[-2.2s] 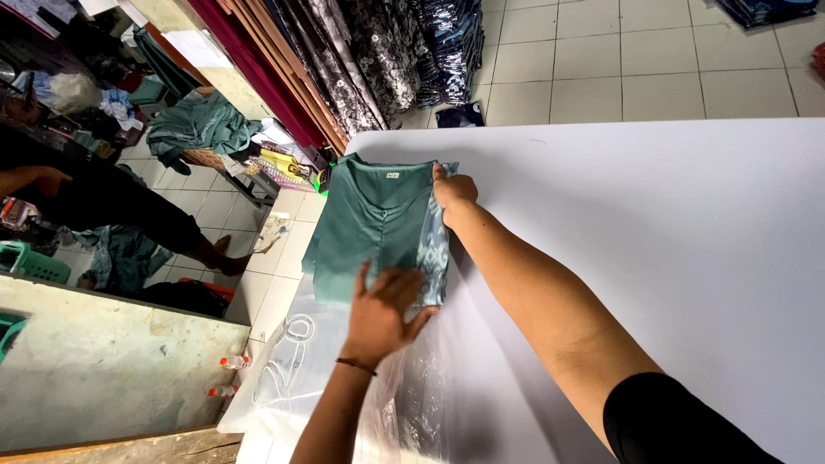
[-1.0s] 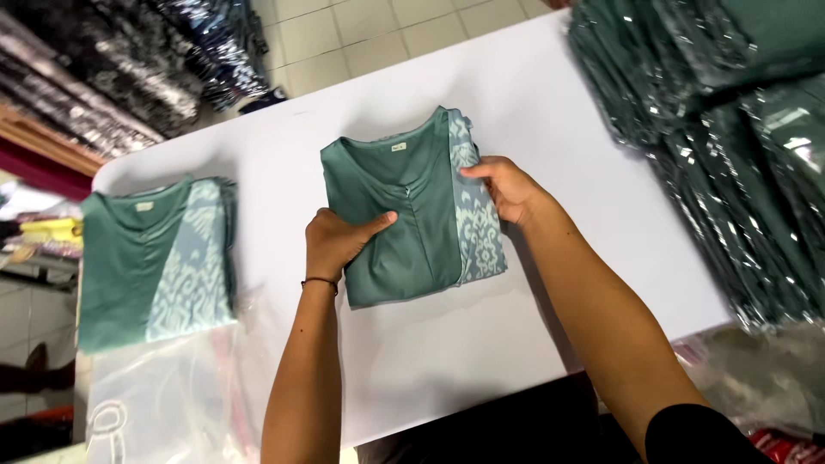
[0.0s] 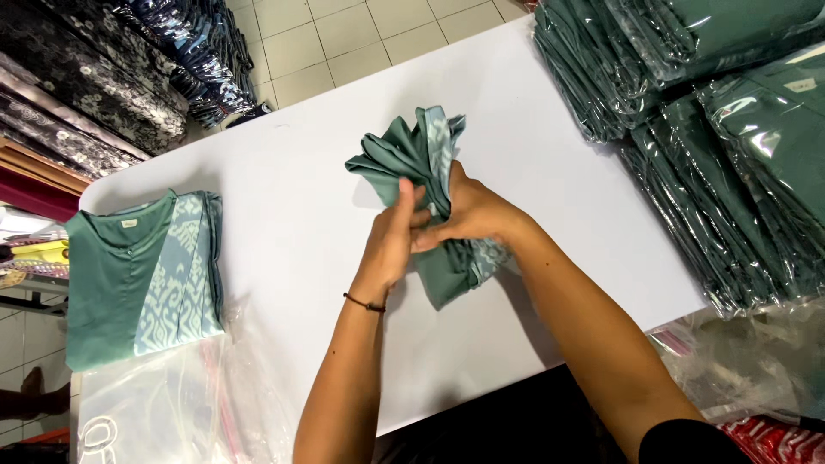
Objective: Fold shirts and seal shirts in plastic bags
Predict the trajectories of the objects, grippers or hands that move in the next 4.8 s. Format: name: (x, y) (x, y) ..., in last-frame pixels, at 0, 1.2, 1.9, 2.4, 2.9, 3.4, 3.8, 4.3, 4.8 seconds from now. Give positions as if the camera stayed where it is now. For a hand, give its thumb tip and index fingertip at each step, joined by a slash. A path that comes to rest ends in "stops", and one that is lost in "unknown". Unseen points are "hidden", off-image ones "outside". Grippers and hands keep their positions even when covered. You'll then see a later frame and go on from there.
green shirt with patterned panel: (429, 200) (357, 248) (303, 306) (307, 306) (399, 232) (515, 191) (518, 202) (506, 206) (476, 217)
clear plastic bag: hidden (199, 447) (200, 429) (204, 439) (311, 344) (422, 165) (383, 133) (355, 140) (355, 152)
left hand: (404, 177)/(421, 194) (239, 414)/(240, 417) (237, 422)/(239, 427) (244, 402)/(234, 407) (298, 246)/(301, 244) (454, 109)/(468, 89) (406, 141)/(412, 134) (388, 182)/(372, 122) (409, 212)/(418, 180)
right hand: (394, 243)/(446, 155) (361, 266)/(347, 219) (318, 323)/(287, 274) (324, 319)/(293, 278) (413, 254)/(395, 203) (512, 208)/(521, 156) (519, 215)/(532, 160) (516, 223)/(521, 161) (507, 255)/(495, 202)

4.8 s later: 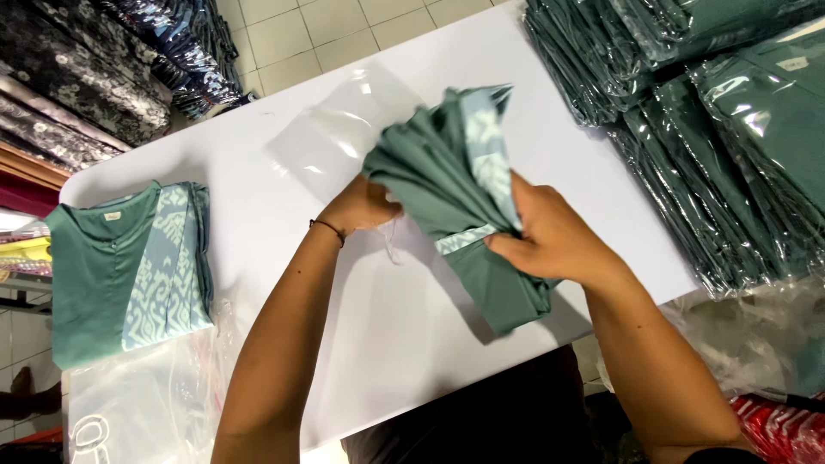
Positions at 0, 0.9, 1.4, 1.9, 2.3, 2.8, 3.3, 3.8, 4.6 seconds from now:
green shirt with patterned panel: (464, 206) (440, 237) (443, 226) (425, 215) (400, 163) (407, 138) (392, 165) (380, 202) (395, 197)
clear plastic bag: (342, 142) (339, 152) (347, 145) (368, 119) (351, 92) (385, 73) (364, 86) (364, 132) (345, 136)
left hand: (398, 202)/(406, 170) (313, 191)/(360, 146) (345, 215)/(384, 136) (392, 210)/(448, 145) (428, 195)/(478, 138) (292, 183)/(254, 145) (327, 167)/(363, 150) (319, 197)/(335, 184) (389, 131)/(413, 104)
right hand: (495, 244)/(483, 191) (465, 253)/(431, 230) (469, 238)/(449, 211) (435, 225)/(433, 200) (400, 205)/(420, 212) (439, 196)/(438, 135) (422, 210)/(420, 139) (402, 231)/(400, 165) (393, 229)/(395, 190)

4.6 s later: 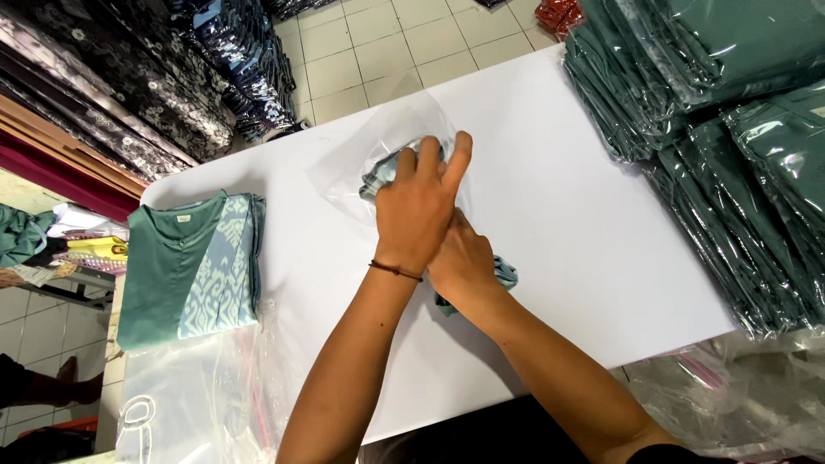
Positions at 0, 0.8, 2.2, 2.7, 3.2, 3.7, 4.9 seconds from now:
green shirt with patterned panel: (432, 219) (429, 183) (445, 178) (436, 203) (434, 203) (432, 207) (433, 213)
clear plastic bag: (393, 161) (424, 144) (447, 185) (447, 208) (446, 213) (447, 216) (444, 220)
left hand: (434, 159)/(457, 136) (479, 206)/(485, 169) (382, 237)/(402, 222) (502, 276)/(493, 293) (496, 225)/(486, 242) (505, 221)/(504, 228) (500, 229)/(508, 236)
right hand: (428, 248)/(432, 213) (436, 208)/(439, 184) (449, 197)/(460, 133) (443, 233)/(441, 168) (446, 221)/(437, 183) (441, 186)/(438, 159) (421, 186)/(425, 150)

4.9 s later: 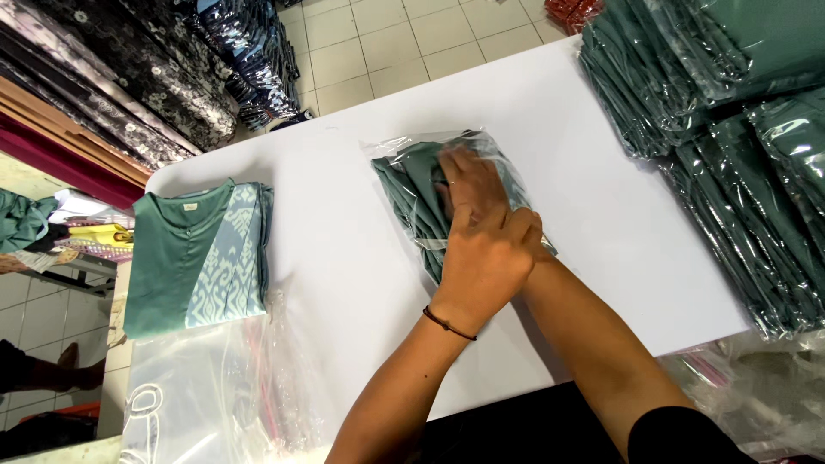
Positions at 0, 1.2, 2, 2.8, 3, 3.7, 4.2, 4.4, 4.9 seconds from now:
green shirt with patterned panel: (445, 206) (444, 219) (442, 226) stops
clear plastic bag: (458, 213) (440, 221) (443, 233) (440, 233) (440, 233) (440, 234) stops
left hand: (518, 222)/(526, 230) (430, 245)/(365, 193) (312, 206)/(350, 212) (326, 202)/(335, 207) (329, 201)/(334, 211) (327, 204)/(332, 210) (328, 206)/(332, 213) (329, 204)/(329, 212) (334, 197)/(322, 202)
right hand: (433, 179)/(438, 142) (375, 231)/(366, 188) (365, 246)/(350, 227) (385, 227)/(380, 190) (380, 215)/(361, 180) (367, 256)/(339, 212) (383, 258)/(364, 224) (383, 289)/(351, 254) (430, 266)/(445, 206)

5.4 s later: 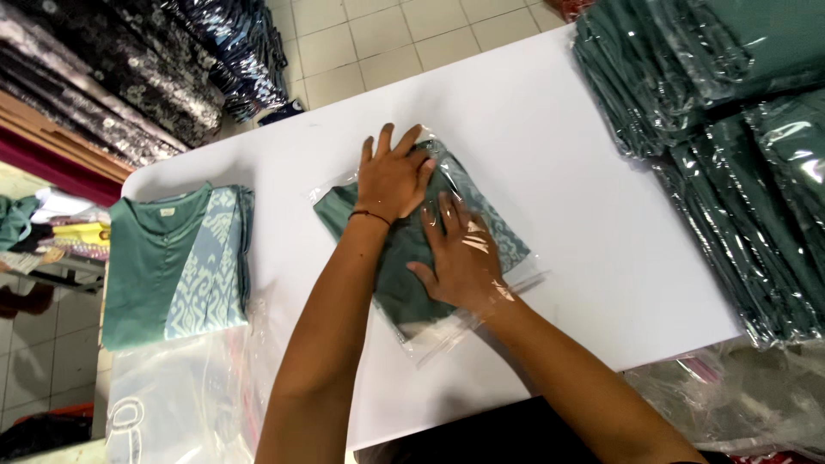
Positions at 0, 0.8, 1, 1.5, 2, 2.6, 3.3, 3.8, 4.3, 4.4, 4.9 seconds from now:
green shirt with patterned panel: (423, 235) (440, 223) (440, 227) (446, 222) (443, 220) (443, 221) (429, 216) (359, 174) (421, 219) (421, 218) (412, 212)
clear plastic bag: (425, 242) (439, 234) (440, 237) (445, 230) (444, 231) (446, 227) (431, 221) (363, 177) (426, 227) (425, 225) (417, 225)
left hand: (431, 163)/(425, 160) (435, 135)/(435, 124) (440, 138)/(434, 139) (453, 121)/(453, 107) (478, 149)/(465, 127) (365, 244)/(365, 257) (383, 264)/(378, 279) (341, 103)/(336, 108) (443, 231)/(426, 210) (406, 231)/(385, 204) (398, 182)/(385, 159)
right hand: (408, 269)/(424, 212) (434, 293)/(459, 219) (437, 290)/(459, 218) (443, 268)/(466, 210) (431, 268)/(464, 202) (399, 293)/(384, 255) (421, 306)/(414, 243) (457, 147)/(429, 150) (473, 207)/(480, 182) (477, 204)/(485, 178) (409, 186)/(413, 144)

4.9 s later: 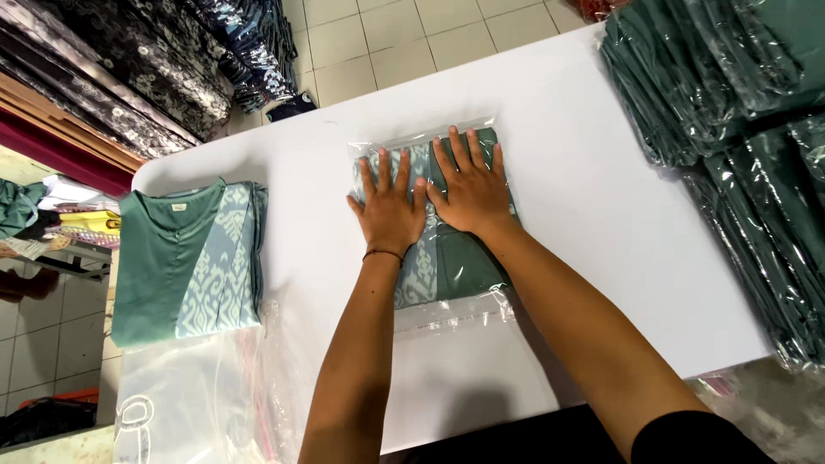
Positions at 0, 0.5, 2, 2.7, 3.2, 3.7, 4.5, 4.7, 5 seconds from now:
left hand: (420, 182)/(406, 157) (412, 190)/(395, 175) (510, 362)/(480, 312) (503, 373)/(474, 374) (420, 186)/(410, 156) (422, 192)/(411, 159) (388, 243)/(376, 234) (392, 310)/(382, 321) (388, 333)/(388, 338)
right hand: (430, 186)/(436, 143) (435, 176)/(444, 147) (406, 265)/(408, 214) (458, 322)/(438, 274) (420, 172)/(428, 131) (423, 181)/(430, 143) (439, 226)/(443, 181) (421, 261)/(413, 242) (399, 328)/(402, 331)

